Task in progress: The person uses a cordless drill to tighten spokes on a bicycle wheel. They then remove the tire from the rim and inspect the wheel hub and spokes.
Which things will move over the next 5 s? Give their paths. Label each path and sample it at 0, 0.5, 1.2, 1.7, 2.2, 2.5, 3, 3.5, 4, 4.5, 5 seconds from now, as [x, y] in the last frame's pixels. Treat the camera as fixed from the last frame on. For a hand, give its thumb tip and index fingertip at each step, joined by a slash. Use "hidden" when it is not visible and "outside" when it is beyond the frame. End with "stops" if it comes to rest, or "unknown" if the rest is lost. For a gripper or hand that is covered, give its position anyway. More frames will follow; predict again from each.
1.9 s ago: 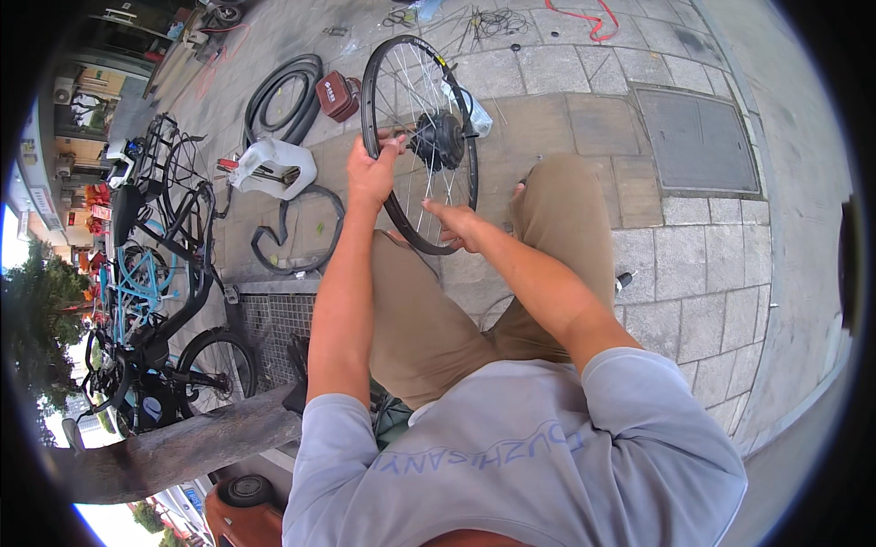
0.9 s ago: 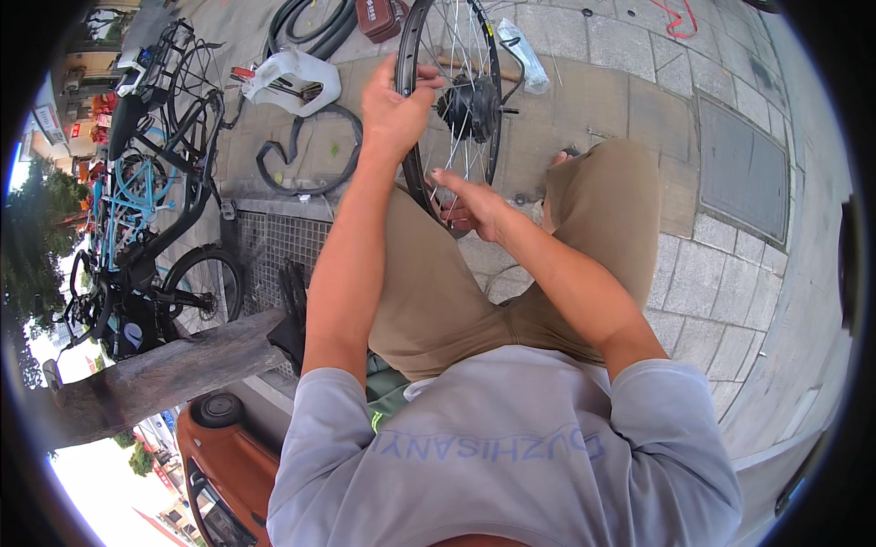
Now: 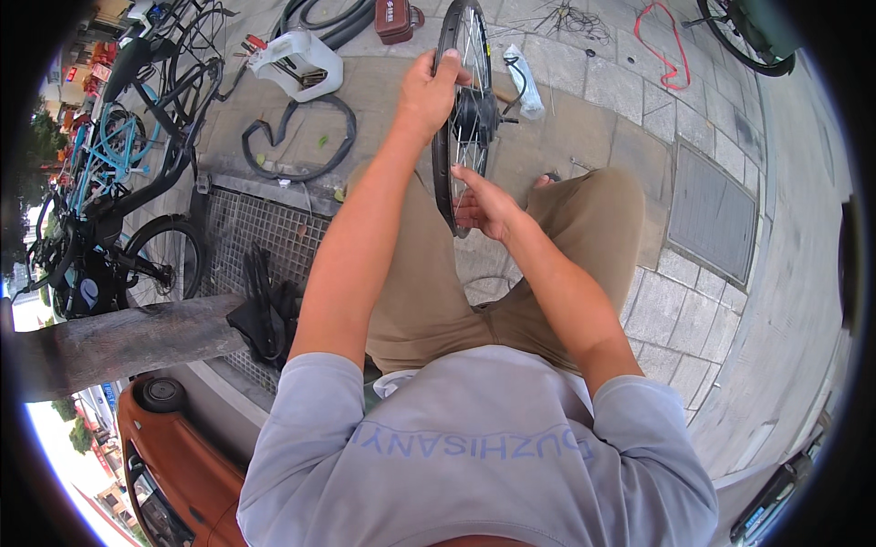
black spoked bicycle wheel with hub motor: [464, 116] [469, 120] [481, 112] [469, 101] [473, 97] [466, 95] [462, 97] [466, 95] [487, 86] [487, 106] [470, 89]
left hand: [457, 55]/[461, 67] [469, 61]/[471, 64] [462, 197]/[466, 194] [450, 187]/[457, 185] [455, 175]/[458, 169] [454, 196]/[459, 189] [444, 194]/[452, 190] [447, 154]/[460, 137] [430, 155]/[455, 144] [528, 386]/[576, 379] [555, 479]/[597, 472]
right hand: [457, 169]/[458, 189] [508, 131]/[502, 136] [493, 46]/[503, 9] [465, 22]/[473, 8] [484, 10]/[490, 4] [477, 11]/outside [462, 22]/[468, 5] [456, 28]/[462, 11] [470, 34]/[477, 14] [477, 56]/[483, 33] [444, 79]/[455, 61]

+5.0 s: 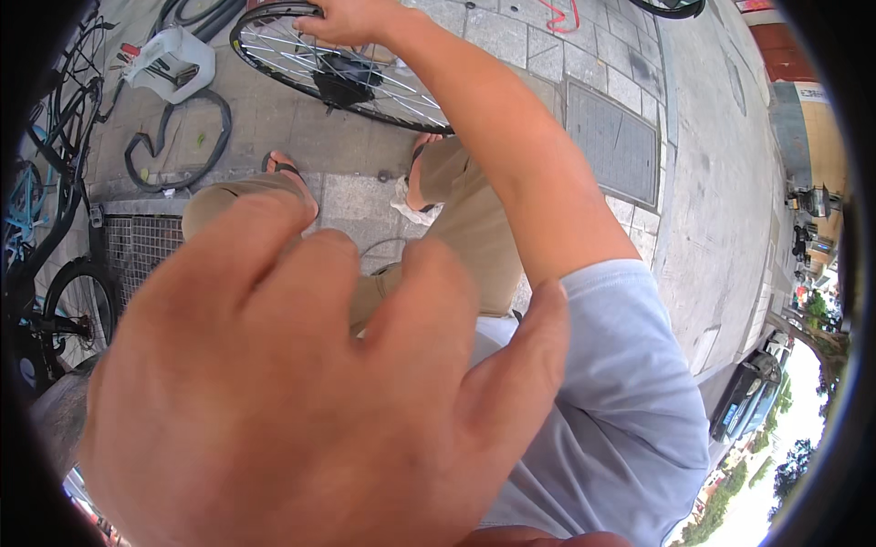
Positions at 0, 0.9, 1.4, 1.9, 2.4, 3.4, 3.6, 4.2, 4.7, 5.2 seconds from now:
black spoked bicycle wheel with hub motor: [345, 75] [341, 100] [318, 95] [310, 93] [296, 86] [289, 106] [292, 107] [291, 102] [286, 108] [282, 107]
left hand: [512, 444]/[555, 425] [303, 96]/[282, 104] [307, 120]/[276, 91] [337, 64]/[321, 61] [319, 33]/[314, 46] [300, 53]/[304, 64] [295, 55]/[296, 68] [288, 61]/[290, 76] [254, 79]/[259, 99] [254, 76]/[261, 94]
right hand: [317, 70]/[328, 52] [332, 57]/[319, 32] [395, 77]/[398, 68] [345, 46]/[340, 57] [333, 32]/[324, 44] [308, 83]/[309, 65] [302, 102]/[305, 71] [292, 112]/[294, 81] [273, 156]/[282, 122] [274, 155]/[282, 114]

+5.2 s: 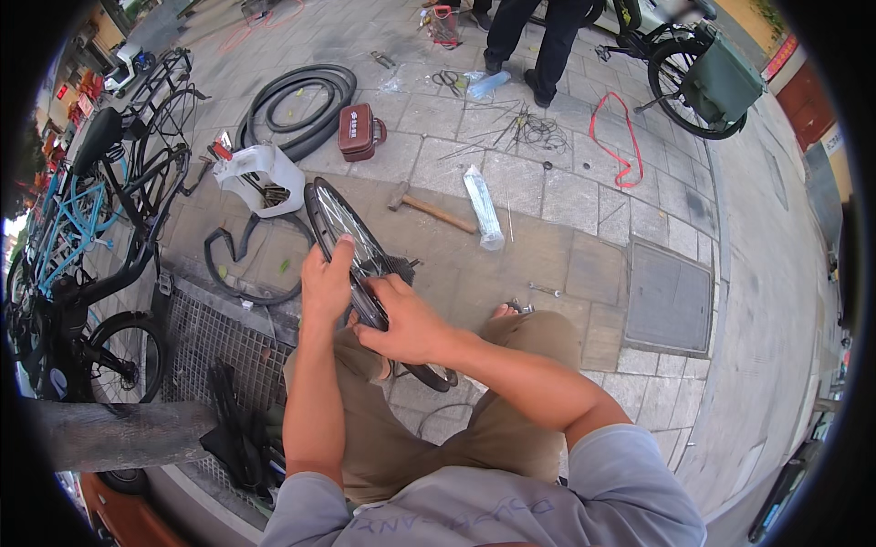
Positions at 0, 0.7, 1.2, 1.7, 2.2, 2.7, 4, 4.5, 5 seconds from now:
black spoked bicycle wheel with hub motor: [372, 278] [368, 286] [377, 292] [378, 285] [391, 277] [386, 266] [392, 282] [388, 272] [400, 269]
left hand: [346, 237]/[350, 253] [356, 235]/[355, 257] [348, 238]/[354, 250] [315, 231]/[328, 236] [341, 248]/[346, 251] [363, 247]/[364, 249] [384, 212]/[364, 211] [371, 227]/[368, 224] [380, 233]/[378, 230]
right hand: [362, 330]/[370, 282] [369, 329]/[373, 282] [505, 189]/[498, 186] [596, 302]/[593, 304] [525, 343]/[528, 341] [527, 327]/[536, 317] [400, 249]/[401, 236] [365, 303]/[374, 262] [374, 303]/[393, 261]

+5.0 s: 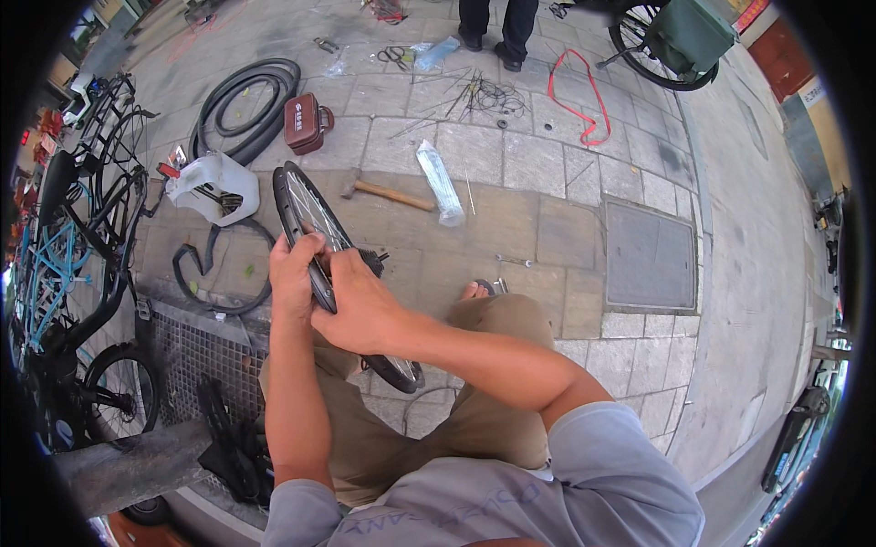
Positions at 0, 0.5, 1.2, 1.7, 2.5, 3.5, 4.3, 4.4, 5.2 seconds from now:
black spoked bicycle wheel with hub motor: [342, 268] [336, 278] [332, 279] [325, 282] [329, 279] [338, 280] stops
left hand: [315, 235]/[314, 231] [332, 240]/[323, 230] [317, 240]/[310, 234] [304, 236]/[299, 232] [314, 235]/[306, 233] [300, 241]/[297, 235] stops
right hand: [319, 309]/[335, 261] [327, 304]/[338, 268] [325, 303]/[334, 274] [313, 297]/[321, 265] [319, 300]/[321, 258] [307, 303]/[310, 254] stops

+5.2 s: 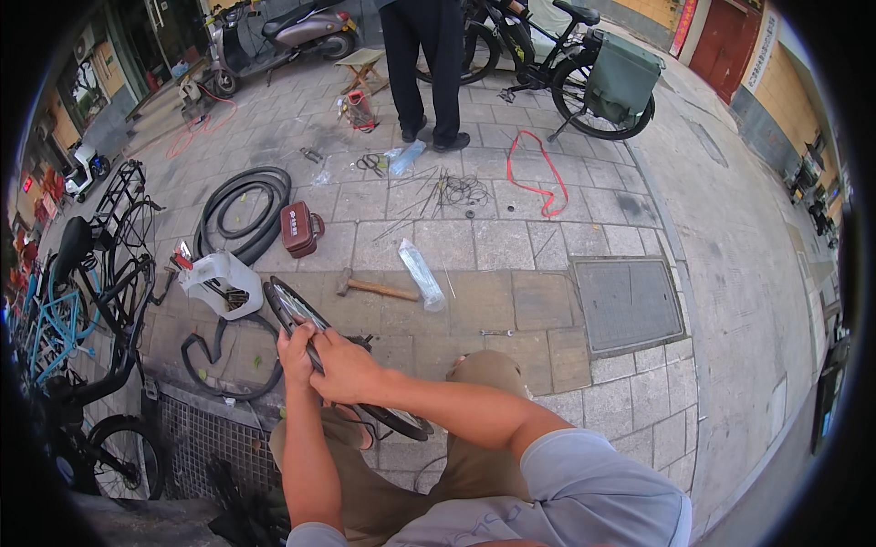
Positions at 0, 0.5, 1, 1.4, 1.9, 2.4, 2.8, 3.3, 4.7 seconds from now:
left hand: [305, 326]/[304, 323] [305, 325]/[302, 323] [305, 327]/[302, 322] [305, 327]/[301, 323] [305, 327]/[302, 323] [307, 328]/[304, 324] [291, 313]/[305, 319] [242, 325]/[243, 317] [338, 382]/[335, 380]
right hand: [316, 373]/[319, 337] [317, 374]/[319, 338] [317, 375]/[318, 338] [317, 375]/[318, 338] [316, 375]/[317, 338] [318, 376]/[321, 340] [325, 370]/[325, 342] [362, 328]/[367, 321] [334, 358]/[342, 343]

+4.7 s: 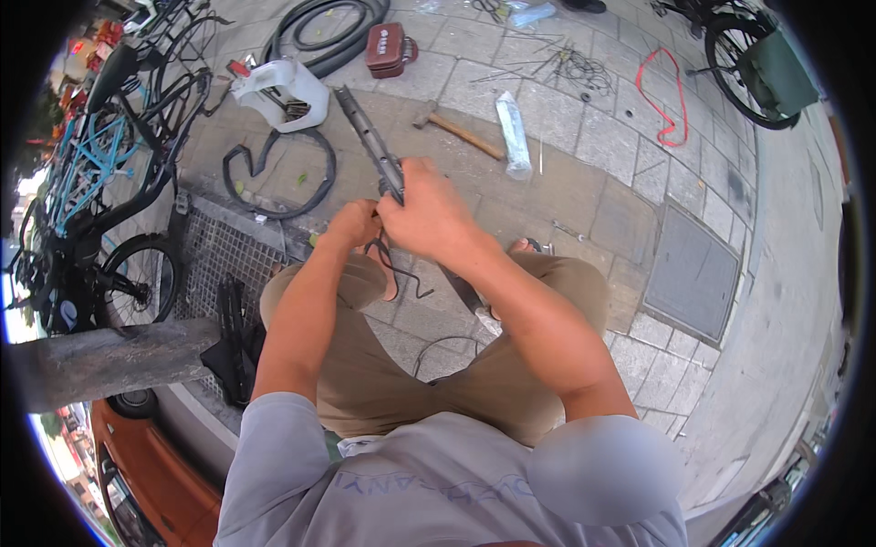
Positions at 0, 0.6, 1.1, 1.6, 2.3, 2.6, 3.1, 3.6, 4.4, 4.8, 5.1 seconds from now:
black spoked bicycle wheel with hub motor: [400, 198] [420, 194] [417, 193] [417, 189] [416, 190] [414, 192] [401, 204] stops
left hand: [384, 220]/[381, 216] [400, 214]/[392, 212] [404, 220]/[401, 213] [401, 220]/[402, 215] [400, 218]/[400, 213] [399, 217]/[395, 212] [321, 204]/[305, 187] [349, 218]/[342, 201] [352, 222]/[348, 209] stops
right hand: [392, 194]/[407, 178] [422, 187]/[431, 172] [423, 186]/[429, 173] [424, 181]/[429, 153] [422, 176]/[432, 169] [419, 177]/[426, 168] [410, 173]/[416, 156] [420, 175]/[428, 159] [415, 176]/[425, 168] stops

